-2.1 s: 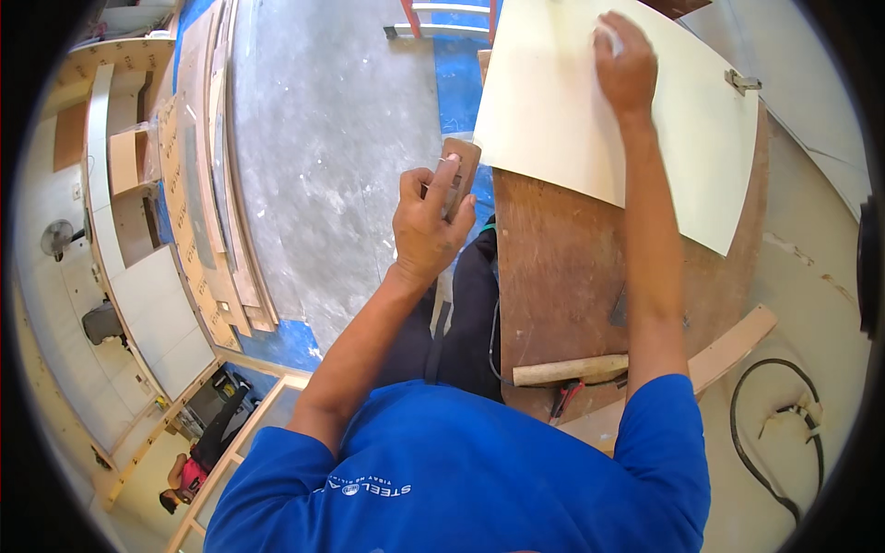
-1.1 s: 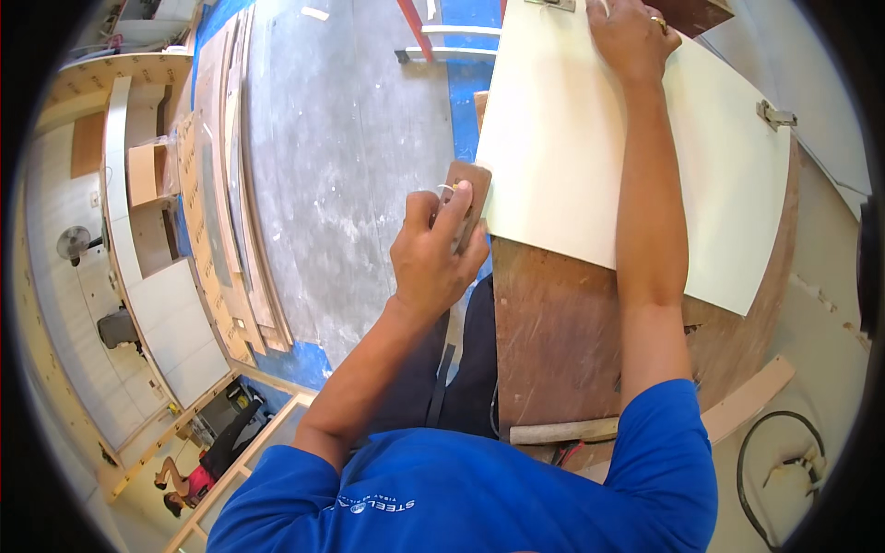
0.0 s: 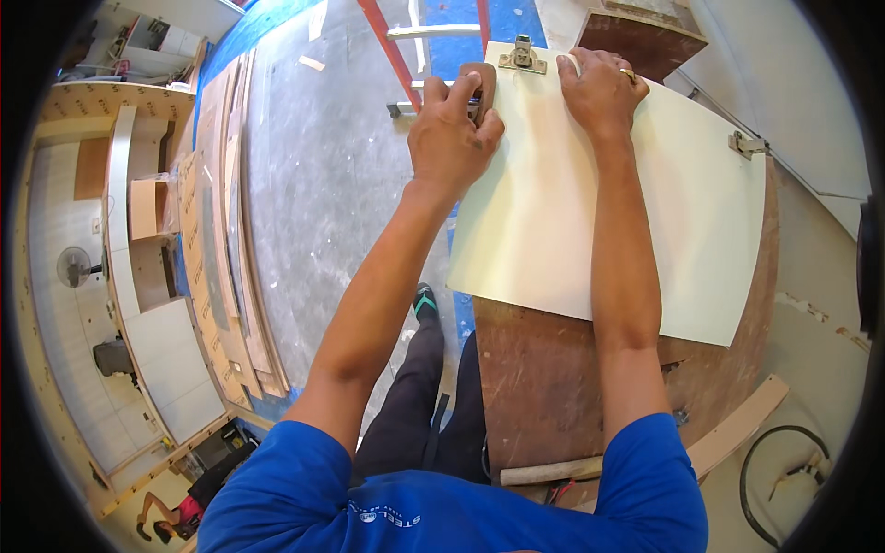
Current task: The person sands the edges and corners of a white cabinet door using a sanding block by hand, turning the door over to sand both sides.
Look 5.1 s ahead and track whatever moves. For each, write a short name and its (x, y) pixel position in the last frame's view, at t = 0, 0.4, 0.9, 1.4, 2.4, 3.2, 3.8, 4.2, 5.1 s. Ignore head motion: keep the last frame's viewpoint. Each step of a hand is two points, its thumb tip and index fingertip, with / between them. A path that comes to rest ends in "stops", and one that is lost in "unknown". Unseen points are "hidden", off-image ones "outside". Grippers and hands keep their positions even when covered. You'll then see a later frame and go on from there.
small wooden hand plane: (474, 94) (478, 90) (476, 89) (337, 275) (388, 331) (411, 187) (474, 22) (485, 6) (486, 17)
left hand: (492, 119)/(475, 85) (493, 112)/(479, 78) (491, 110)/(476, 79) (334, 251)/(327, 244) (379, 319)/(394, 317) (402, 188)/(421, 185) (489, 27)/(450, 19) (500, 16)/outside (501, 24)/(473, 2)
right hand: (568, 60)/(580, 53) (568, 59)/(580, 52) (567, 61)/(578, 53) (570, 52)/(576, 46) (432, 249)/(415, 206) (396, 235)/(426, 155) (545, 63)/(550, 55) (545, 55)/(547, 55) (544, 52)/(550, 58)

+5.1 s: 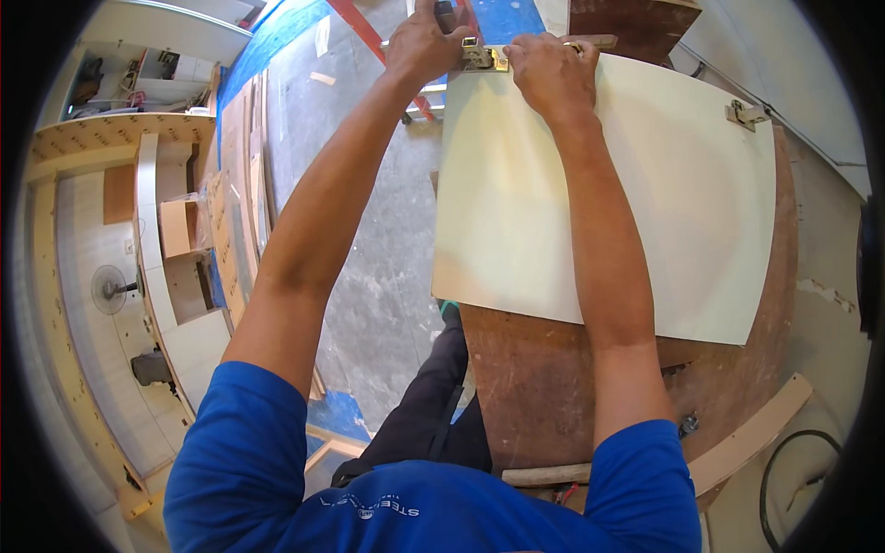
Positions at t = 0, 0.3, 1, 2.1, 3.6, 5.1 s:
white cabinet door with hinges: (611, 194) (610, 194) (610, 191) (611, 192) (611, 195) (633, 183)
small wooden hand plane: (451, 21) (450, 26) (409, 41) (446, 60) (439, 74) (367, 345)
left hand: (466, 25)/(437, 8) (466, 34)/(431, 6) (424, 12)/(413, 19) (457, 57)/(425, 35) (460, 80)/(423, 60) (370, 344)/(369, 330)
right hand: (512, 46)/(523, 51) (512, 48)/(522, 51) (515, 48)/(522, 52) (518, 48)/(524, 50) (514, 48)/(525, 52) (472, 118)/(472, 78)

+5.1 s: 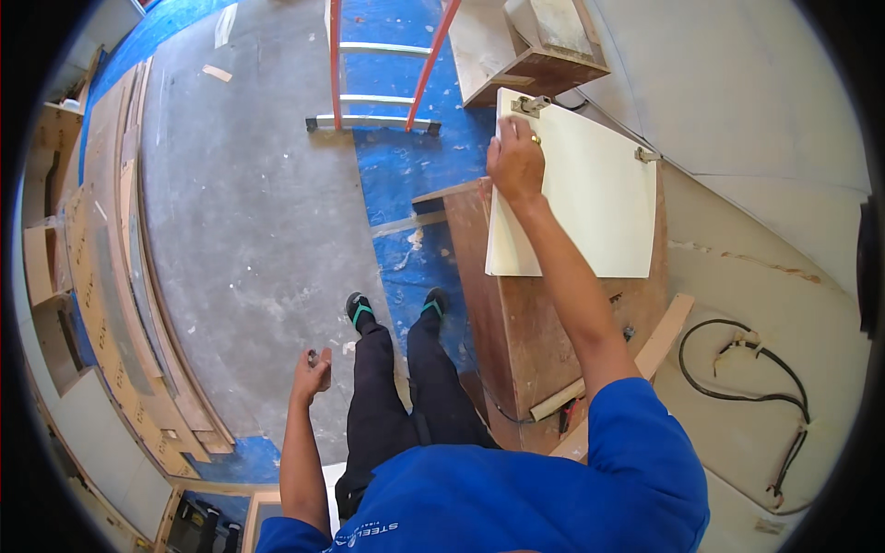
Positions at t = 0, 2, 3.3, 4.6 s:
small wooden hand plane: (319, 366) (345, 307) (558, 364) (565, 368)
red and black utility knife: (568, 412) hidden (563, 411) (367, 281)
left hand: (326, 363)/(314, 350) (364, 309)/(346, 280) (552, 372)/(573, 358) (359, 302)/(342, 312)
right hand: (494, 142)/(503, 113) (536, 312)/(538, 298) (548, 421)/(566, 409) (462, 298)/(475, 254)

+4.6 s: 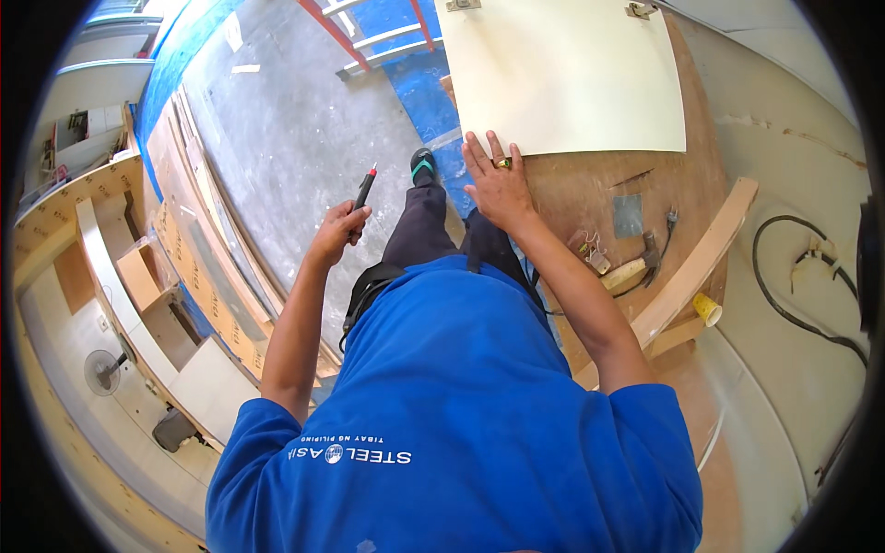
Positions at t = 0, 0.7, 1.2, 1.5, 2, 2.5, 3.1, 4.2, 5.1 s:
small wooden hand plane: (588, 254) (588, 254) (576, 256) (515, 239) (443, 239) (454, 235) (439, 212) (449, 100) (439, 230)
red and black utility knife: (365, 191) (623, 187) (611, 194) stops
left hand: (369, 208)/(359, 220) (588, 197)/(597, 178) (563, 268)/(579, 236) (516, 258)/(504, 230) (423, 234)/(462, 226) (432, 234)/(460, 222) (443, 209)/(434, 204) (465, 110)/(432, 98) (453, 229)/(422, 222)
right hand: (468, 189)/(466, 146) (580, 270)/(607, 250) (578, 266)/(580, 241) (526, 242)/(510, 220) (482, 191)/(473, 163) (481, 245)/(474, 226) (583, 265)/(584, 254) (485, 150)/(484, 115) (484, 147)/(484, 111)

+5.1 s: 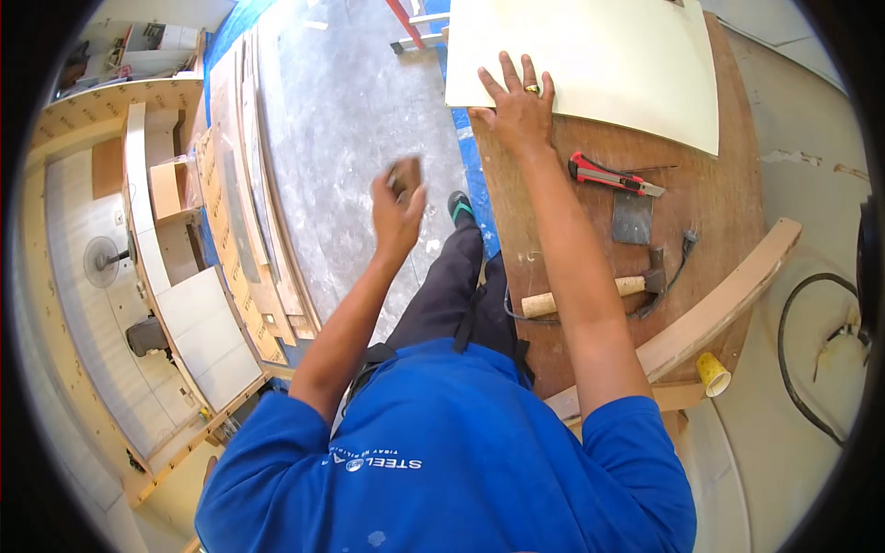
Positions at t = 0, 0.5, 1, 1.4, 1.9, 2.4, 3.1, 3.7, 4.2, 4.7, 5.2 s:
white cabinet door with hinges: (592, 62) (592, 62) (592, 62) (592, 62) (592, 62) (592, 62) (592, 62) (592, 62) (592, 62) (576, 56) (543, 70)
small wooden hand plane: (405, 180) (376, 296) (420, 231) (454, 196) (585, 244) hidden hidden hidden (584, 248) stops
gray sandpaper piece: (631, 218) (631, 218) (631, 218) (631, 218) (631, 218) (632, 217) (647, 320) (398, 202) (410, 109) (418, 80) (375, 97)
left hand: (422, 185)/(393, 170) (386, 297)/(370, 292) (426, 240)/(413, 231) (470, 217)/(457, 185) (572, 257)/(589, 228) (617, 231)/(618, 204) (621, 299)/(624, 281) (403, 203)/(431, 199) (423, 100)/(428, 91) (428, 83)/(439, 74) (398, 101)/(396, 95)
right hand: (477, 107)/(482, 68) (458, 119)/(450, 93) (472, 131)/(460, 106) (484, 122)/(479, 91) (709, 306)/(713, 296) (623, 277)/(627, 267) (633, 309)/(656, 291) (443, 211)/(443, 178) outside outside (514, 11)/outside

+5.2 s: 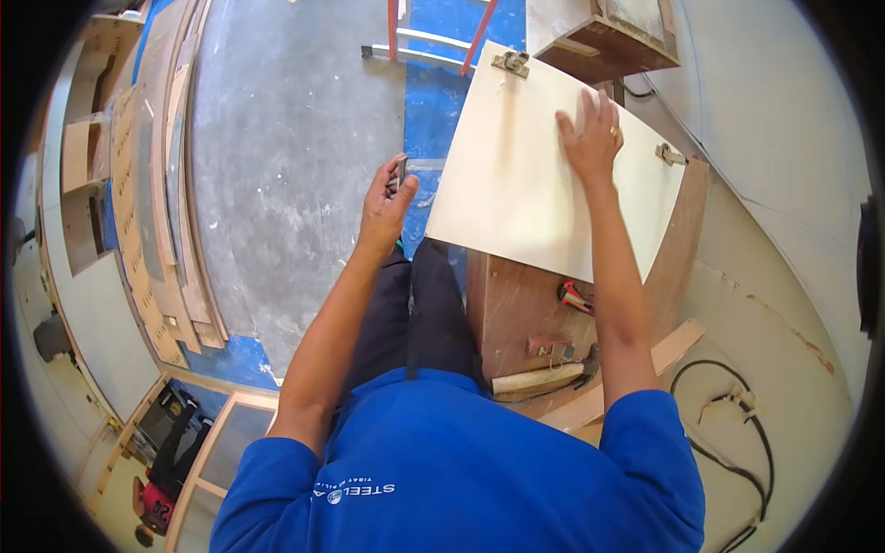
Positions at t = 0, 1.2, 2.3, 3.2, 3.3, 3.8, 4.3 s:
gray sandpaper piece: (398, 176) (435, 162) (459, 127) (473, 71) (471, 93) (481, 44) (468, 104)
left hand: (416, 181)/(406, 161) (448, 177)/(444, 156) (455, 143)/(455, 121) (479, 85)/(476, 70) (475, 105)/(471, 90) (488, 56)/(486, 42) (470, 114)/(468, 99)
right hand: (558, 116)/(585, 92) (562, 156)/(584, 134) (557, 161)/(581, 137) (554, 161)/(577, 136) unknown

